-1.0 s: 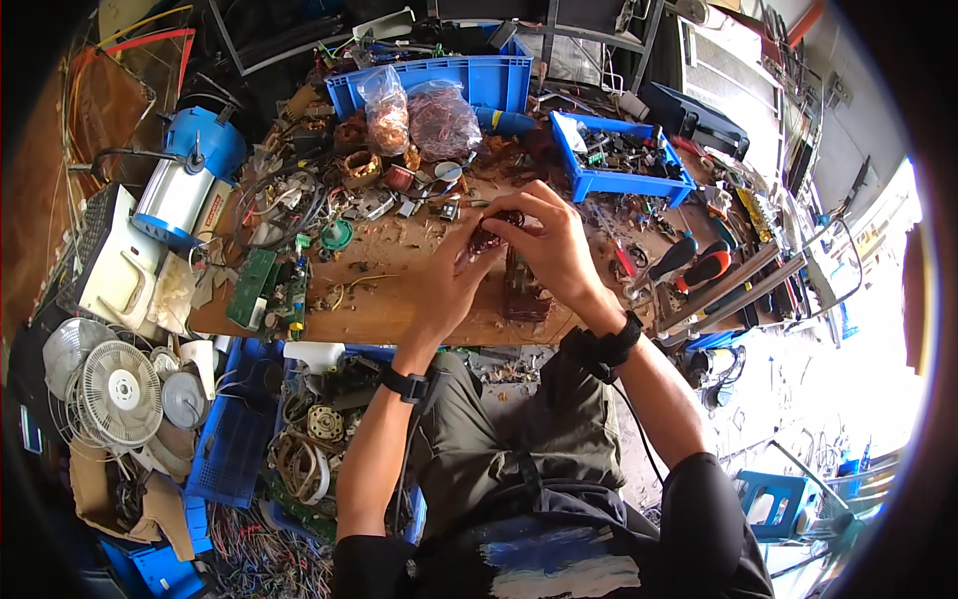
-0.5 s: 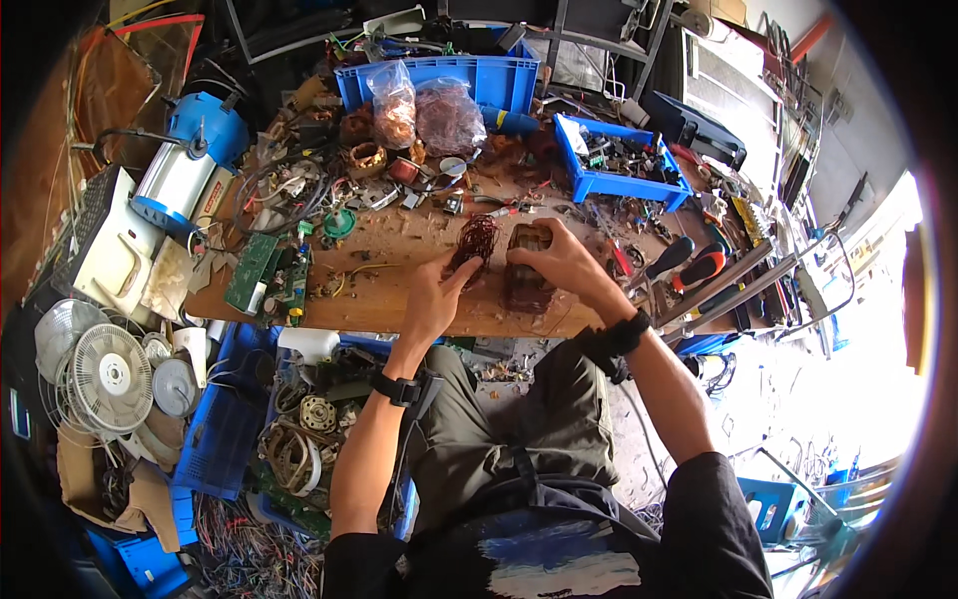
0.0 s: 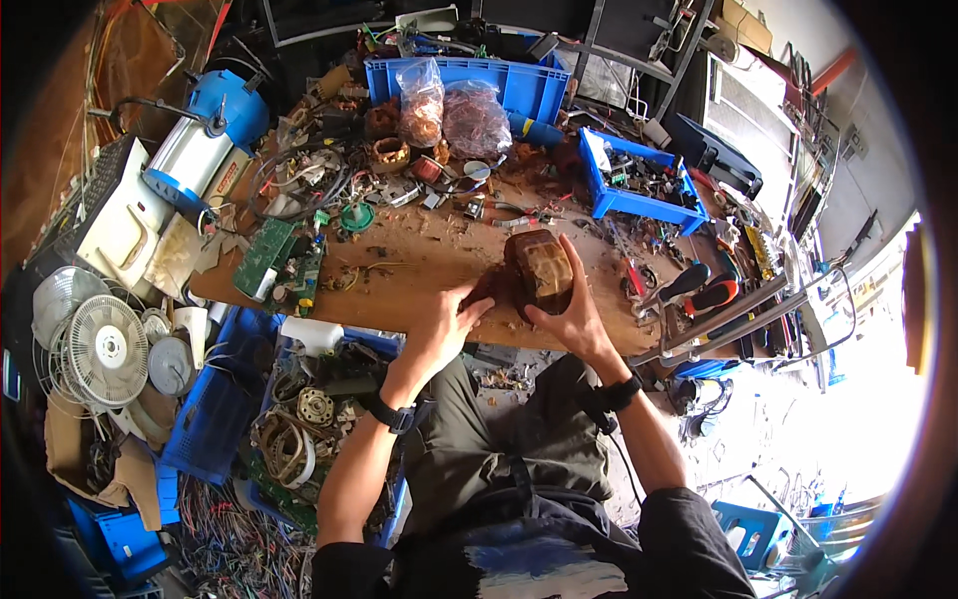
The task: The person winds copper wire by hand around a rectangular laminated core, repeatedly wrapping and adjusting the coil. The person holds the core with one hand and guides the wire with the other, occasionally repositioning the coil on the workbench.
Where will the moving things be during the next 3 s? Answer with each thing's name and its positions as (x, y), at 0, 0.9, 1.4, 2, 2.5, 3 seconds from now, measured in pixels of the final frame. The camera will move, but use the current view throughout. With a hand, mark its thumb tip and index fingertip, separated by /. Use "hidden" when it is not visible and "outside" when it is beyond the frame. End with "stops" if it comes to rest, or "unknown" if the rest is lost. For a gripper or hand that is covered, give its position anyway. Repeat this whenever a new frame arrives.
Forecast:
dark copper wire coil: (485, 289) (510, 296) hidden hidden hidden (586, 223)
brown rectangular laminated core: (539, 273) (542, 285) (539, 284) (555, 281) (524, 279) (521, 284)
left hand: (489, 309)/(484, 286) (523, 303)/(521, 282) (505, 288)/(506, 276) (556, 323)/(531, 280) (544, 320)/(496, 263) (537, 323)/(494, 283)
right hand: (525, 306)/(559, 234) (563, 297)/(555, 279) (562, 293)/(554, 272) (576, 279)/(571, 263) (545, 294)/(543, 275) (577, 224)/(585, 201)

